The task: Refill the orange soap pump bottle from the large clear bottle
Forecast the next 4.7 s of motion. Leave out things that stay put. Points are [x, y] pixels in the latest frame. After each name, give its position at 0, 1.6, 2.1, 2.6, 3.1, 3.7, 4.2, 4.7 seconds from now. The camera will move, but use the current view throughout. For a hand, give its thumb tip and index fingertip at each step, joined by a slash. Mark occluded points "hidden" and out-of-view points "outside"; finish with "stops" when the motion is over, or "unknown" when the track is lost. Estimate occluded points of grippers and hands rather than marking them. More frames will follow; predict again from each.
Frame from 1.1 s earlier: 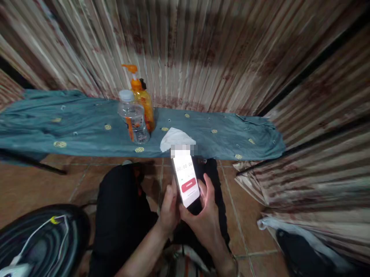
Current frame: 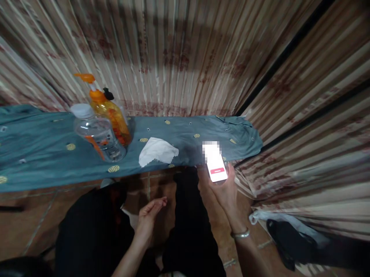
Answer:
smartphone: [215, 162] [235, 134] stops
large clear plastic bottle: [101, 137] [101, 137] [101, 137] [101, 137] [101, 137] [103, 137] [108, 143] [107, 142]
white bottle cap: [82, 111] [82, 111] [82, 111] [82, 111] [82, 111] [82, 111] [91, 117] [92, 118]
right hand: [208, 178]/[229, 164] [230, 141]/[247, 140] [231, 140]/[245, 141] unknown

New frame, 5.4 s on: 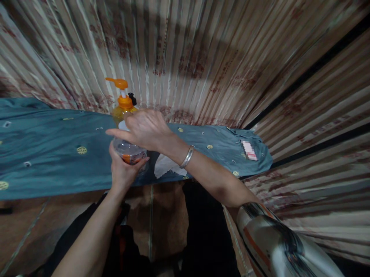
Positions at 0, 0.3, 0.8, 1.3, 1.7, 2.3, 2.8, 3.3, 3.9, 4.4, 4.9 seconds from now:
white bottle cap: [123, 125] [123, 124] [125, 127] [125, 129] [123, 127] [123, 128] [123, 128] [170, 135] [212, 157] stops
right hand: [103, 129]/[132, 126] [111, 126]/[131, 122] [117, 132]/[125, 125] [126, 135]/[129, 131] [121, 132]/[126, 125] [129, 132]/[122, 127] [131, 130]/[124, 130] [169, 142]/[167, 137] [208, 158]/[211, 155] [210, 162]/[211, 159] [205, 158]/[207, 149]

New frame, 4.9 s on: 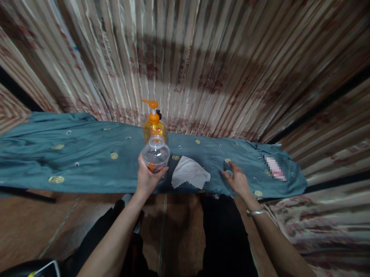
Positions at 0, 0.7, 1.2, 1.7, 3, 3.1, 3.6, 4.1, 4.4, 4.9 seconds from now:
orange soap bottle: [155, 131] [151, 132] [168, 132] [192, 144] [220, 145] [211, 147] [192, 146] [189, 151] stops
orange pump dispenser with tube: [154, 118] [153, 118] [170, 110] [201, 119] [230, 125] [226, 124] [204, 126] [198, 130] [201, 133] [204, 135]
left hand: [167, 166]/[145, 151] [167, 166]/[146, 151] [163, 161]/[141, 146] [160, 164]/[127, 144] unknown
right hand: [222, 171]/[225, 162] [146, 123]/[150, 110] [163, 115]/[167, 110] [194, 124]/[197, 121] [221, 129]/[221, 127] [217, 128]/[217, 125] [195, 131]/[199, 125] [192, 133]/[190, 133] [194, 133]/[196, 130] [197, 138]/[200, 135]

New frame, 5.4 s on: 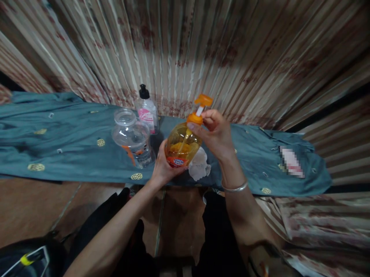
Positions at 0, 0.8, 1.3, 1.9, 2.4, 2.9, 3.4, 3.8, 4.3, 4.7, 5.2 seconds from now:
orange pump dispenser with tube: [195, 119] [192, 119] [192, 119] [193, 118] [193, 119] [193, 118] [193, 118] [239, 85] hidden [259, 109] [223, 141]

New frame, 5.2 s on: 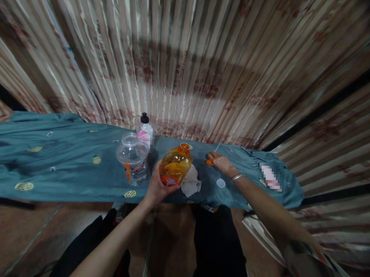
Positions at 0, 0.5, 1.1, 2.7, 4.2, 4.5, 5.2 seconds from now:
large clear plastic bottle: [133, 160] [133, 160] [133, 160] [133, 160] [142, 150] [146, 151] [143, 155]
orange soap bottle: [176, 165] [174, 166] [173, 168] [192, 159] stops
left hand: [179, 185]/[163, 160] [180, 186]/[162, 159] [182, 191]/[165, 163] [127, 186]/[124, 187] unknown
right hand: [213, 160]/[209, 159] [214, 163]/[208, 156] [168, 203]/[178, 174] [186, 180]/[199, 167] [127, 165]/[145, 155] unknown

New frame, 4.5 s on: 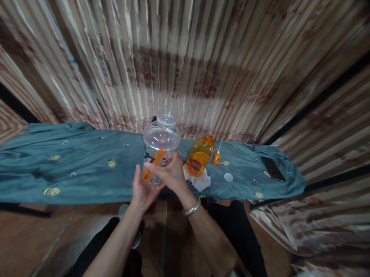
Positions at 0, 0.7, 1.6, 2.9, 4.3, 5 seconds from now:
large clear plastic bottle: [160, 151] [156, 155] [163, 161] [157, 163] [154, 163] [153, 162]
left hand: [141, 163]/[154, 159] [143, 168]/[154, 164] [145, 171]/[153, 168] [137, 169]/[137, 168] [136, 168]/[133, 163] [139, 172]/[129, 160]

